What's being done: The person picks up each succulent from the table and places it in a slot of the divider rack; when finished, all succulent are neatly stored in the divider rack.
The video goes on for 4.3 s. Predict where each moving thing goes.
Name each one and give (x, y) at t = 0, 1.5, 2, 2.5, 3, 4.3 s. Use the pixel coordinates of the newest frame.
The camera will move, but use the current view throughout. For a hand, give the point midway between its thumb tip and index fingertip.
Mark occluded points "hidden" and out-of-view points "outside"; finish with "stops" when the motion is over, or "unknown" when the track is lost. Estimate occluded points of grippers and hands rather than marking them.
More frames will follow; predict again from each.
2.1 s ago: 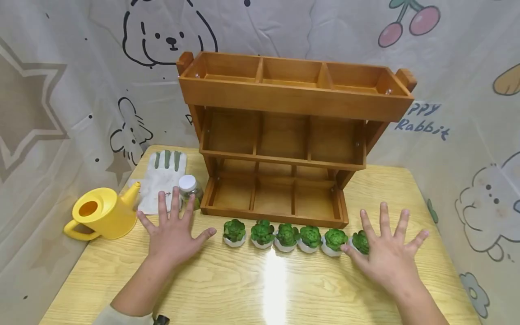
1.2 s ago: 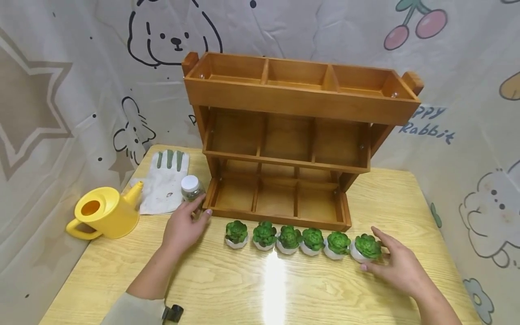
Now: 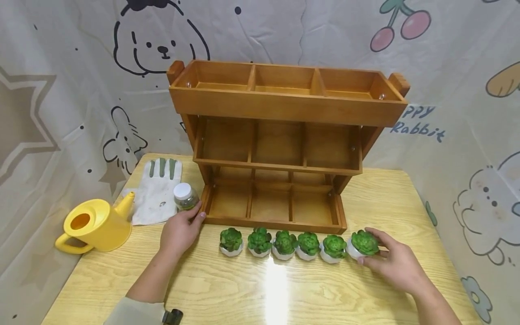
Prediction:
green succulent in white pot: (362, 246) (355, 202) (350, 188) (341, 169) (333, 155) (321, 152)
right hand: (357, 241) (354, 199) (349, 186) (341, 168) (332, 155) (321, 153)

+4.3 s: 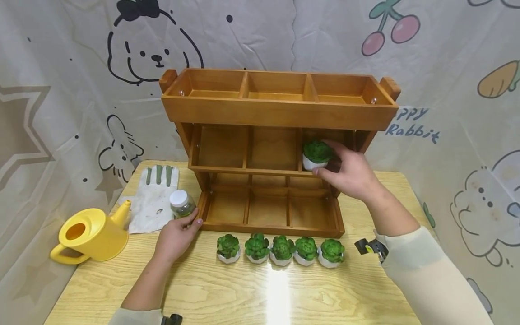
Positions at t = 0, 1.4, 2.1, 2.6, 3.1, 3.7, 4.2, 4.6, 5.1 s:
right hand: (316, 156) (329, 164) (340, 176) (344, 187) (344, 198) (337, 216) (331, 232) (329, 240) (326, 246)

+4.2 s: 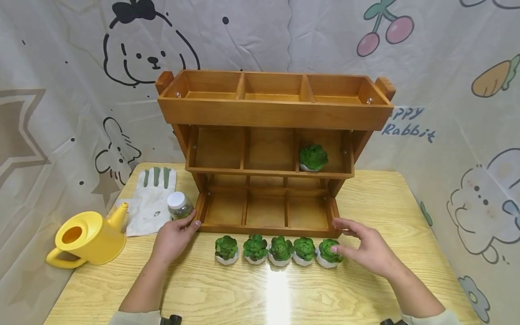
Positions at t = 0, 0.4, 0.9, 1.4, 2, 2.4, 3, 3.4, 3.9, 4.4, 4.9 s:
green succulent in white pot: (328, 254) (328, 254) (329, 253) (329, 252) (329, 253) (331, 250) (332, 243) (330, 236) (326, 229) (320, 224) (312, 217)
right hand: (329, 231) (327, 240) (324, 246) (324, 250) (325, 250) (327, 248) (327, 240) (326, 234) (324, 228) (317, 223) (309, 217)

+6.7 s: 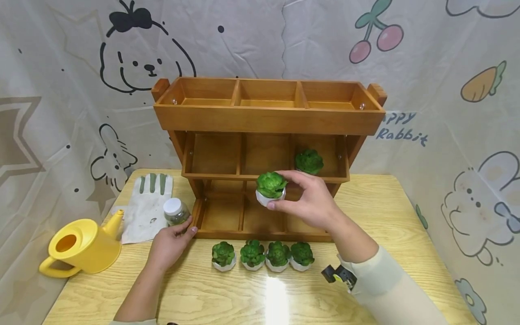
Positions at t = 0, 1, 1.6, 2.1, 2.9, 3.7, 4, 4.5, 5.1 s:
green succulent in white pot: (271, 190) (256, 168) (253, 159) stops
right hand: (270, 189) (257, 169) (252, 160) (252, 161) (253, 162) (262, 164) (265, 167) (273, 171) (282, 182)

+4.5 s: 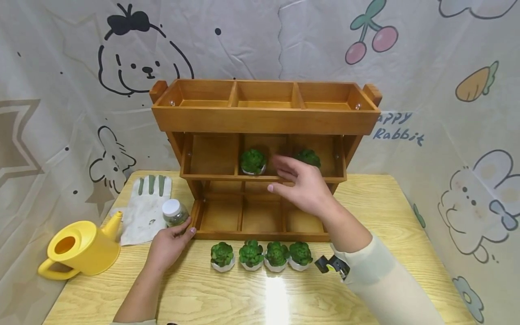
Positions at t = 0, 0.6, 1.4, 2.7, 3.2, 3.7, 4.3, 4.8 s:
right hand: (270, 172) (279, 182) (293, 205) (301, 235) (298, 246) (296, 251) stops

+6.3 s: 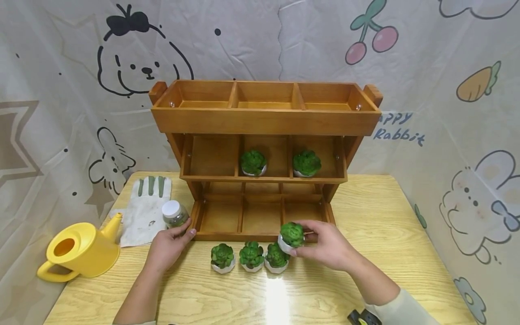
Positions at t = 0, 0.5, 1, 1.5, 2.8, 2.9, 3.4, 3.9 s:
green succulent in white pot: (291, 237) (283, 232) (273, 228) (263, 221) (229, 204) (227, 203) (215, 193) (207, 183)
right hand: (290, 237) (281, 231) (272, 227) (262, 221) (230, 204) (228, 203) (216, 194) (208, 183)

